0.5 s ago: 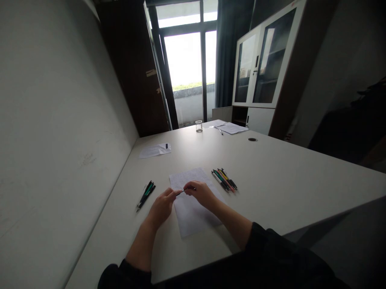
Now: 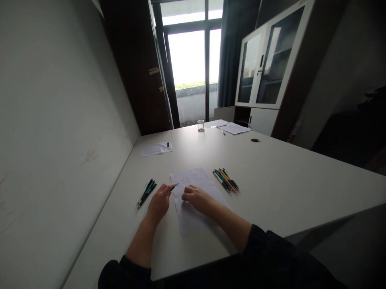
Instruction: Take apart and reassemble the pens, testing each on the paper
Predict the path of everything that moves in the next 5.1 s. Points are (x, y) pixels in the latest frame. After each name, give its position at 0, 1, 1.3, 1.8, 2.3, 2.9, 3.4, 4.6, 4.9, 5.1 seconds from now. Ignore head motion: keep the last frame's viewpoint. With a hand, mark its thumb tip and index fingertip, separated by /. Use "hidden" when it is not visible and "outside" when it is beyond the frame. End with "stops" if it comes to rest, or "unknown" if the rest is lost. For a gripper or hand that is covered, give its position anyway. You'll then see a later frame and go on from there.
blue pen barrel: (171, 189) (175, 193) (174, 193) (171, 191) (175, 194) (177, 196) (173, 194) (179, 198) stops
small pen spring: hidden hidden (185, 186) (186, 193) (187, 201) (187, 201) (187, 201) hidden hidden hidden
thin ink refill: hidden hidden hidden hidden hidden (184, 195) (190, 186) (187, 205) stops
left hand: (169, 193)/(176, 185) (174, 197)/(182, 191) (172, 196)/(181, 190) (169, 195)/(177, 188) (175, 197)/(182, 192) (177, 199)/(182, 195) (174, 196)/(178, 192) (182, 201)/(183, 198) stops
right hand: (186, 199)/(183, 202) (186, 189)/(185, 189) (188, 185)/(187, 186) (190, 199)/(188, 200) (187, 192)/(186, 188) (187, 194)/(186, 195) (200, 185)/(200, 186) (189, 198)/(187, 198) (194, 197)/(192, 196) (191, 201)/(189, 201)

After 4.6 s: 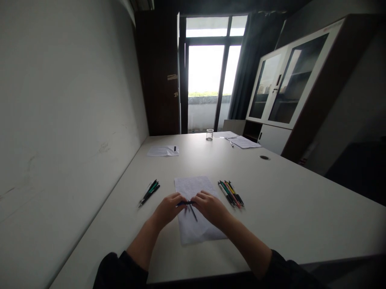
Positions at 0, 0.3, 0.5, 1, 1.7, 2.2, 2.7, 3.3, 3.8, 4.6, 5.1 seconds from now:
blue pen barrel: (184, 203) (187, 203) (187, 204) (196, 190) (194, 187) (187, 199) (184, 191) (189, 193) (191, 195) (214, 209) (215, 209)
black rubber pen grip: hidden hidden hidden (197, 198) (198, 194) (198, 201) (204, 202) stops
left hand: (186, 207)/(188, 204) (184, 206)/(186, 202) (186, 205)/(187, 201) (180, 195)/(180, 187) (182, 198)/(183, 191) (183, 199)/(182, 197) (175, 190)/(175, 189) (178, 193)/(178, 191) (181, 196)/(181, 194) (179, 202)/(182, 194) unknown
right hand: (194, 205)/(192, 204) (199, 205)/(197, 204) (195, 208)/(193, 208) (197, 202)/(196, 202) (198, 199)/(196, 196) (197, 203)/(194, 200) (204, 204)/(203, 201) (203, 199)/(201, 193) (204, 198)/(202, 196) (224, 222)/(218, 214) (225, 222)/(221, 214)

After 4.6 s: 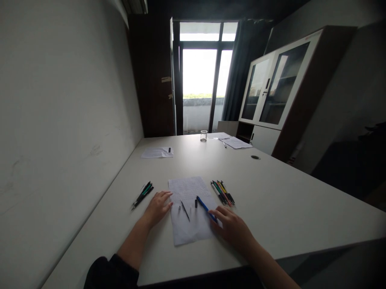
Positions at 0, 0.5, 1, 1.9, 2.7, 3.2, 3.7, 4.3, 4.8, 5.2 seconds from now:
blue pen barrel: (206, 208) (206, 208) (206, 208) (207, 209) (201, 196) (179, 198) (178, 197) (183, 197) (179, 201) (178, 198)
black rubber pen grip: (196, 204) (196, 204) (196, 204) (196, 204) (196, 204) (196, 203) (196, 202) (194, 194) (184, 200) (183, 195)
right hand: (214, 220)/(209, 213) (215, 220)/(212, 212) (215, 218)/(214, 214) (215, 220)/(217, 220) (213, 207)/(214, 209) (188, 198)/(189, 196) (199, 205)/(198, 200) (198, 196)/(196, 193) (192, 202)/(191, 200) (191, 208)/(190, 201)

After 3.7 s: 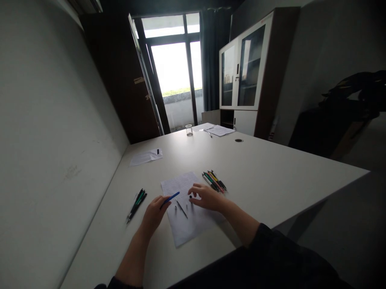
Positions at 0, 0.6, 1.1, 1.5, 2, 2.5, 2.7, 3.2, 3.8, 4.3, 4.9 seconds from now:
thin ink refill: (182, 210) (182, 210) (182, 210) (182, 210) (182, 210) (182, 210) (182, 210) (182, 210) (184, 213) (185, 207) (186, 187)
black rubber pen grip: (191, 198) (186, 191) (179, 199) (177, 195) (178, 195) (179, 197) (180, 198) (177, 195) (171, 191) (171, 193) (174, 195)
small white pen clicker piece: (186, 207) (186, 207) (186, 207) (186, 207) (186, 199) (184, 196) hidden hidden hidden hidden hidden
right hand: (192, 200)/(190, 196) (189, 193)/(187, 190) (184, 200)/(183, 198) (186, 206)/(184, 199) (186, 197)/(185, 196) (185, 197)/(186, 196) (185, 197)/(185, 196) (185, 198)/(183, 197) (185, 214)/(185, 215) (184, 206)/(184, 207) (194, 180)/(194, 181)

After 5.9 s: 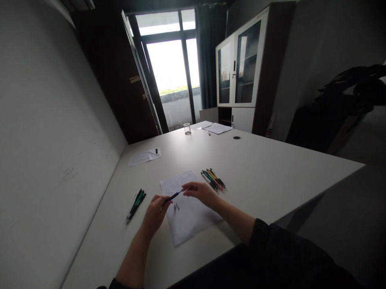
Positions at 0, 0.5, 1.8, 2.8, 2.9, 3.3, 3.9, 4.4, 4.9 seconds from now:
small pen spring: (178, 207) (178, 207) (178, 203) (179, 188) (179, 188) (178, 189) (178, 189) hidden hidden
right hand: (185, 195)/(183, 188) (186, 193)/(184, 192) (176, 209)/(174, 203) (182, 189)/(182, 187) (182, 187)/(182, 185) (181, 188)/(181, 186) (180, 189)/(181, 188) (179, 192)/(180, 191) (179, 190)/(180, 187)

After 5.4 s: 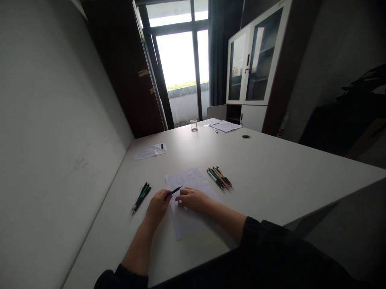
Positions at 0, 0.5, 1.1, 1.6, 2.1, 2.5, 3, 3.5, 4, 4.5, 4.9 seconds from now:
silver pen tip cone: (179, 202) (183, 187) (183, 187) (183, 190) hidden hidden hidden hidden hidden hidden hidden
right hand: (180, 205)/(175, 202) (184, 189)/(182, 189) (185, 188)/(184, 187) (184, 191)/(183, 190) (183, 190)/(185, 195) (183, 189)/(184, 190) (183, 189)/(187, 196) (183, 191)/(184, 191) (183, 192)/(183, 190) (183, 193)/(183, 190) (184, 191)/(187, 196)

